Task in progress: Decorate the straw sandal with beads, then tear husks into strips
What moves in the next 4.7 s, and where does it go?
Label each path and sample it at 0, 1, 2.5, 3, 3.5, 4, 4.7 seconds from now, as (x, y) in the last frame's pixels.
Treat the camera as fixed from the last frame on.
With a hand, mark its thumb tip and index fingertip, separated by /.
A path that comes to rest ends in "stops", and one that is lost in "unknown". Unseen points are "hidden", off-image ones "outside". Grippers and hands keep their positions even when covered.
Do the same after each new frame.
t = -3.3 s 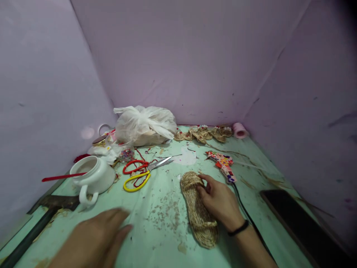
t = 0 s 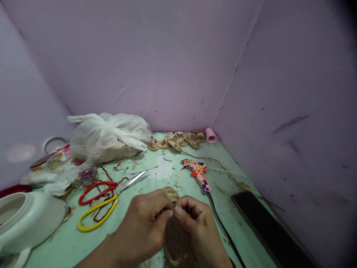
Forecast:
scissors with red and yellow handles: (114, 193) (114, 193) (114, 193) (114, 191) (124, 205) (137, 225) (146, 233)
left hand: (169, 208)/(172, 220) (161, 197)/(169, 191) (132, 193)/(135, 186) (100, 205)/(113, 187) unknown
right hand: (171, 207)/(175, 216) (189, 184)/(176, 191) (177, 198)/(173, 194) (181, 198)/(175, 196) (179, 199)/(175, 197) (174, 205)/(172, 203) (161, 218)/(162, 216)

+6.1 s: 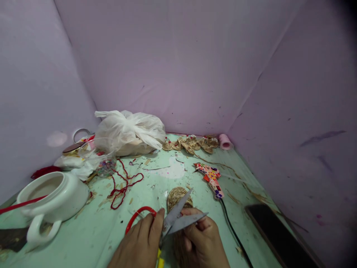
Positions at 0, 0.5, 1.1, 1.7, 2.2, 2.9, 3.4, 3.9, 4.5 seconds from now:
scissors with red and yellow handles: (163, 230) (163, 231) (161, 228) (162, 228) (148, 219) (152, 220) (140, 196) (154, 214) (161, 218)
small white bead: hidden hidden hidden hidden (180, 210) (167, 221) (167, 230) (177, 217) (187, 205)
left hand: (137, 244)/(163, 213) (138, 241)/(163, 213) (139, 237)/(162, 209) (139, 238)/(163, 212) (152, 221)/(157, 206) (164, 220)/(163, 211) (157, 199)/(154, 188) (167, 216)/(169, 204) (144, 231)/(168, 204)
right hand: (180, 218)/(177, 214) (181, 216)/(177, 215) (177, 222)/(174, 219) (177, 220)/(175, 222) (183, 208)/(179, 207) (169, 220)/(168, 222) (170, 228)/(167, 229) (167, 222)/(165, 237) (186, 208)/(182, 209)

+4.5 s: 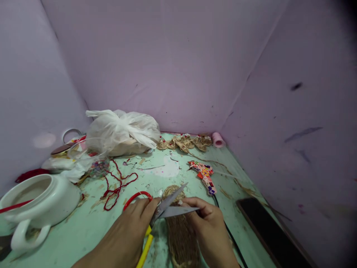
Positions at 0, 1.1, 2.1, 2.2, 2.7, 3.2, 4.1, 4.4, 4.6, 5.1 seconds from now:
scissors with red and yellow handles: (155, 216) (141, 207) (132, 182) (132, 182) (132, 182) (132, 182) (132, 182) (132, 182) (135, 180) (127, 180)
left hand: (138, 230)/(161, 202) (142, 212)/(152, 204) (166, 202)/(172, 208) (165, 198)/(170, 206) (164, 197)/(171, 200) (161, 199)/(170, 201) (169, 199)/(171, 204) (173, 204)/(175, 209) (134, 191)/(139, 183) (116, 197)/(121, 175)
right hand: (178, 205)/(175, 206) (175, 206)/(173, 210) (182, 198)/(168, 210) (183, 195)/(167, 206) (184, 191)/(168, 196) (188, 190)/(172, 192) (175, 206)/(170, 204) (177, 207)/(174, 210) (182, 204)/(181, 209) (180, 204)/(183, 213)

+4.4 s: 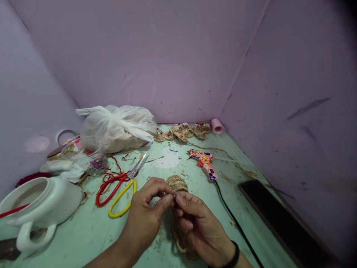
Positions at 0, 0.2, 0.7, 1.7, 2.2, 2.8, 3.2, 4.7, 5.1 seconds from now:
scissors with red and yellow handles: (129, 176) (132, 175) (126, 175) (159, 212) (158, 215) (146, 204) (154, 216) (153, 212) (154, 213)
left hand: (172, 194)/(175, 199) (133, 185)/(138, 177) (117, 193)/(120, 171) (145, 230)/(160, 196) (138, 230)/(158, 198) (135, 218)/(155, 189) (136, 230)/(163, 198) (140, 221)/(158, 190) (138, 222)/(160, 191)
right hand: (175, 197)/(173, 200) (180, 194)/(180, 198) (178, 193)/(183, 202) (173, 203)/(170, 199) (174, 205)/(171, 201) (176, 199)/(175, 203) (172, 209)/(176, 216) (170, 213)/(175, 209) (169, 214)/(171, 211)

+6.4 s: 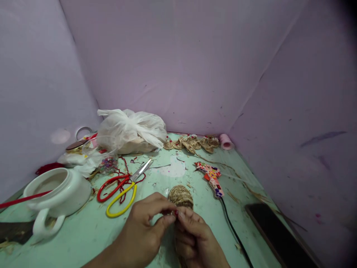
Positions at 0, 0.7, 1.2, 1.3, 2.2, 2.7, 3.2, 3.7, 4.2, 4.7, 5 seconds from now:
handful of red and white beads: hidden hidden hidden hidden (220, 208) (199, 219) (204, 227) (205, 230) hidden hidden hidden
small red bead: (176, 213) (171, 201) (175, 210) (175, 211) hidden hidden (153, 200) stops
small white bead: hidden hidden hidden hidden hidden hidden hidden hidden hidden (183, 200) (178, 194)
left hand: (172, 214)/(177, 219) (176, 196)/(176, 205) (182, 207)/(177, 217) (182, 207)/(178, 215) (165, 197)/(163, 202) (178, 203)/(188, 208) (190, 223)/(206, 225) (190, 231)/(203, 235) (185, 208)/(190, 193) (132, 192)/(138, 185) (117, 195)/(125, 180)
right hand: (179, 213)/(178, 219) (196, 203)/(191, 211) (180, 211)/(175, 204) (180, 211)/(175, 207) (219, 191)/(212, 186) (209, 194)/(189, 195) (206, 194)/(191, 194) (207, 195)/(195, 197) (190, 212)/(185, 210) (182, 201)/(182, 205) (177, 192)/(176, 197)

